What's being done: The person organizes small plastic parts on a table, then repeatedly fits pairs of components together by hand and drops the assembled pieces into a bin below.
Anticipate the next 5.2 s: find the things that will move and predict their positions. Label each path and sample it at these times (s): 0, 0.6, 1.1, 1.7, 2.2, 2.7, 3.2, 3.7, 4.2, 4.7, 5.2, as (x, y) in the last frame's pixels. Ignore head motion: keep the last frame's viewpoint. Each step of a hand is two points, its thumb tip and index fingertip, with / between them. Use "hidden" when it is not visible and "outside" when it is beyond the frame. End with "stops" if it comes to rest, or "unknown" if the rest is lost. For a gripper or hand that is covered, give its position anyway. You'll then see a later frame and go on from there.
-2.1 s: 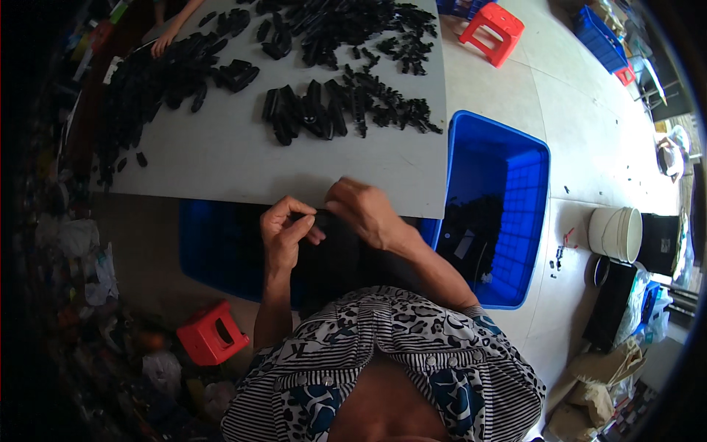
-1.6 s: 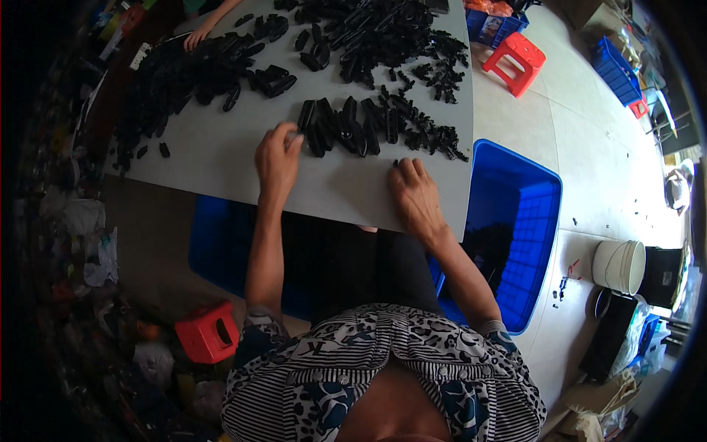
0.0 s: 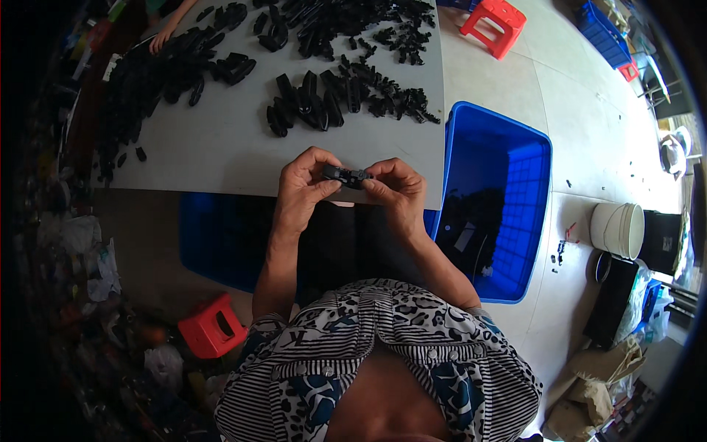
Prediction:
black plastic housing: (340, 175) (335, 184) (303, 209) hidden hidden hidden hidden hidden hidden hidden hidden
black plastic housing: (276, 122) (276, 122) (276, 122) (276, 122) (263, 129) (309, 153) (333, 156) (340, 166) (335, 171) (334, 174) (333, 176)
small black plastic insert: hidden hidden hidden hidden (387, 129) (369, 150) (353, 163) (351, 169) (352, 171) (347, 176) hidden
left hand: (341, 182)/(338, 165) (342, 183)/(334, 178) (305, 211)/(301, 209) (272, 136)/(262, 124) (261, 139)/(254, 122) (299, 152)/(308, 139) (326, 160)/(337, 137) (338, 174)/(343, 139) (336, 177)/(332, 157) (338, 178)/(342, 170) (341, 176)/(342, 173)
right hand: (365, 181)/(368, 174) (359, 192)/(360, 181) (330, 206)/(332, 196) (398, 117)/(397, 109) (387, 136)/(394, 127) (370, 159)/(378, 152) (355, 171)/(363, 166) (352, 178)/(359, 172) (357, 176)/(364, 170) (358, 183)/(361, 175) (357, 189)/(361, 180)

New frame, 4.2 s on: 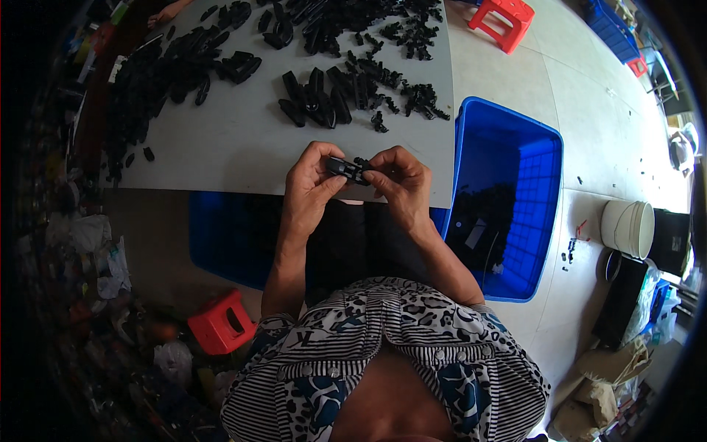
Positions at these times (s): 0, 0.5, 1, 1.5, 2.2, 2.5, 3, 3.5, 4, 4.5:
black plastic housing: (344, 169) (343, 172) (341, 175) (333, 187) hidden hidden hidden hidden hidden hidden
black plastic housing: (292, 113) (292, 113) (292, 113) (292, 113) (292, 113) (288, 113) (296, 141) (322, 155) (328, 168) (335, 170)
small black plastic insert: (379, 122) (379, 122) (379, 122) (379, 122) (380, 118) (385, 139) (368, 165) (357, 170) (346, 169) hidden
left hand: (344, 176)/(340, 155) (347, 176)/(350, 168) (349, 174)/(350, 171) (335, 183)/(337, 179) (285, 145)/(279, 131) (298, 121)/(285, 99) (296, 152)/(287, 123) (333, 170)/(333, 143) (348, 180)/(343, 160) (351, 180)/(350, 167)
right hand: (366, 174)/(373, 168) (367, 181)/(370, 174) (366, 188)/(369, 178) (348, 190)/(357, 184) (392, 131)/(395, 121) (394, 146)/(398, 140) (374, 175)/(379, 168) (365, 179)/(368, 174) (360, 175)/(362, 170) (361, 179)/(360, 171)

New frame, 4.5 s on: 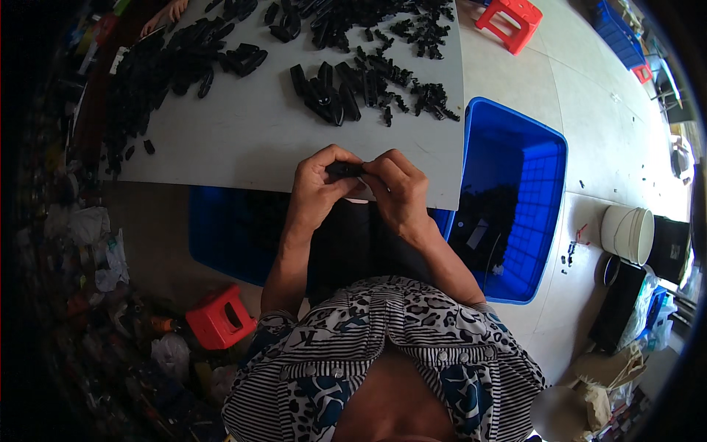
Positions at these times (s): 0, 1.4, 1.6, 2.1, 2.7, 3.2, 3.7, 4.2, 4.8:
black plastic housing: hidden (318, 95) (314, 91) (335, 147) (354, 161) (354, 162) (350, 169) (340, 183) hidden
small black plastic insert: (388, 115) (376, 142) (378, 153) (377, 157) (369, 161) (366, 166) hidden hidden hidden
left hand: (358, 178)/(358, 165) (300, 96)/(322, 80) (304, 96)/(320, 80) (332, 143)/(343, 133) (350, 159)/(361, 139) (358, 170)/(356, 152) (358, 171)/(360, 165) (345, 183)/(344, 177) (300, 140)/(298, 123)
right hand: (368, 178)/(368, 170) (381, 159)/(384, 147) (382, 163)/(388, 157) (383, 164)/(386, 160) (376, 166)/(377, 166) (376, 171)/(380, 167) (375, 183)/(379, 176) (357, 190)/(364, 180) (400, 112)/(404, 107)

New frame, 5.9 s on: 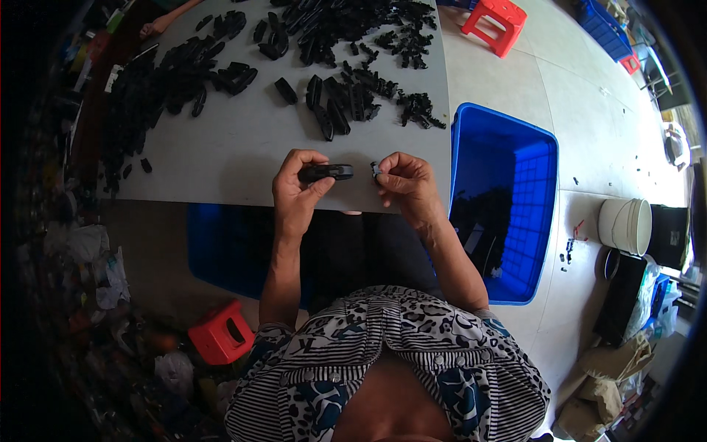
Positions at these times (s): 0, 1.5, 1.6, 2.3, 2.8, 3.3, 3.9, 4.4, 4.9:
black plastic housing: (326, 172) (340, 184) (340, 186) hidden hidden hidden hidden hidden hidden
black plastic housing: (324, 123) (324, 123) (324, 123) (324, 123) (318, 124) (330, 163) (342, 174) (337, 182) (321, 202)
small black plastic insert: (376, 170) (361, 181) hidden hidden hidden hidden hidden hidden hidden
small black plastic insert: hidden hidden hidden hidden (367, 150) (361, 173) (353, 177) hidden hidden
left hand: (331, 175)/(326, 160) (345, 185)/(346, 180) (344, 187)/(344, 184) (279, 198)/(283, 186) (329, 132)/(319, 111) (339, 177)/(324, 133) (358, 190)/(343, 165) (353, 187)/(348, 182) (320, 200)/(321, 198)
right hand: (378, 176)/(383, 174) (360, 191)/(365, 178) (356, 190)/(361, 175) (383, 117)/(377, 110) (370, 154)/(371, 147) (368, 175)/(372, 172) (355, 176)/(359, 177) (356, 181)/(361, 179) (340, 199)/(347, 193)

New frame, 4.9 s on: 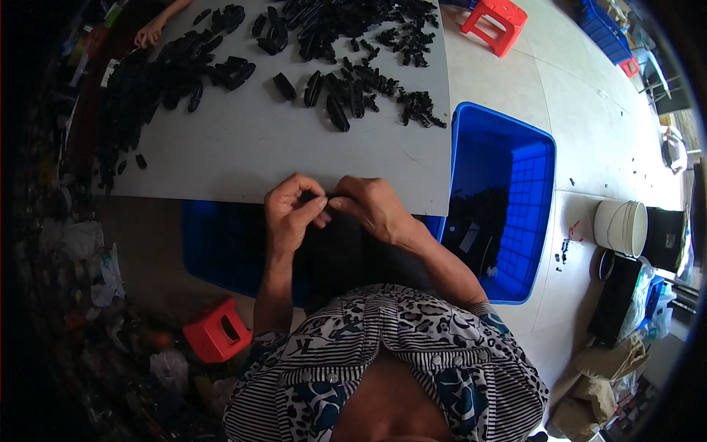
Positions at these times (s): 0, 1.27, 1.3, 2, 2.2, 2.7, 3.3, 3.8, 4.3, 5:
black plastic housing: (337, 113) (318, 136) (320, 138) (343, 151) (343, 151) (350, 174) (343, 175) (339, 188) hidden hidden
black plastic housing: (357, 99) (357, 99) (357, 99) (357, 99) (357, 99) (357, 99) (357, 99) (357, 99) (357, 99) (336, 120)
small black plastic insert: hidden (381, 159) (381, 159) (372, 156) (373, 154) (366, 162) (360, 176) hidden hidden hidden
small black plastic insert: hidden (366, 107) (366, 107) (366, 107) (366, 107) (366, 107) (366, 107) (366, 107) (370, 124) (377, 152)
left hand: (318, 198)/(319, 196) (319, 145)/(312, 133) (321, 146)/(314, 135) (343, 159)/(335, 149) (345, 162)/(334, 148) (361, 189)/(358, 154) (358, 180)/(355, 171) (342, 186)/(346, 185) (290, 205)/(298, 195) (338, 133)/(331, 126)
right hand: (339, 197)/(345, 191) (396, 159)/(386, 148) (395, 160)/(386, 149) (383, 158)/(379, 158) (383, 157)/(380, 158) (375, 167)/(374, 165) (370, 181)/(373, 178) (356, 192)/(359, 183) (375, 120)/(371, 109) (380, 158)/(384, 152)

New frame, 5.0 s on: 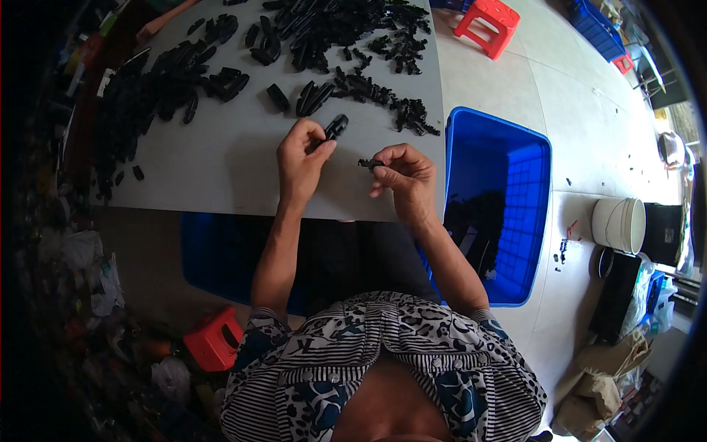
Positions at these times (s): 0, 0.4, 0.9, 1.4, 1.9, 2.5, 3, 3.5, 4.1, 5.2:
black plastic housing: (329, 131) (338, 158) (344, 172) (342, 179) (345, 193) hidden hidden hidden hidden hidden
black plastic housing: (308, 97) (308, 97) (308, 97) (308, 97) (308, 97) (308, 97) (319, 103) (334, 149) (346, 162) (342, 186)
small black plastic insert: (370, 164) (367, 175) (355, 176) (354, 181) hidden hidden hidden hidden hidden hidden
small black plastic insert: hidden hidden hidden hidden hidden (430, 132) (398, 164) (395, 165) (365, 171) (360, 184)
left hand: (332, 144)/(325, 137) (332, 163)/(336, 152) (347, 181)/(351, 163) (345, 178)/(344, 172) (337, 197)/(336, 192) (299, 171)/(296, 170) (321, 115)/(310, 104) (339, 159)/(329, 151) (341, 168)/(348, 148) (343, 188)/(345, 186)
right hand: (374, 168)/(378, 162) (374, 177)/(375, 170) (361, 180)/(365, 169) (361, 189)/(365, 179) (345, 205)/(354, 190) (435, 138)/(440, 131) (408, 163)/(408, 158) (402, 171)/(401, 161) (373, 178)/(374, 170) (358, 194)/(363, 184)

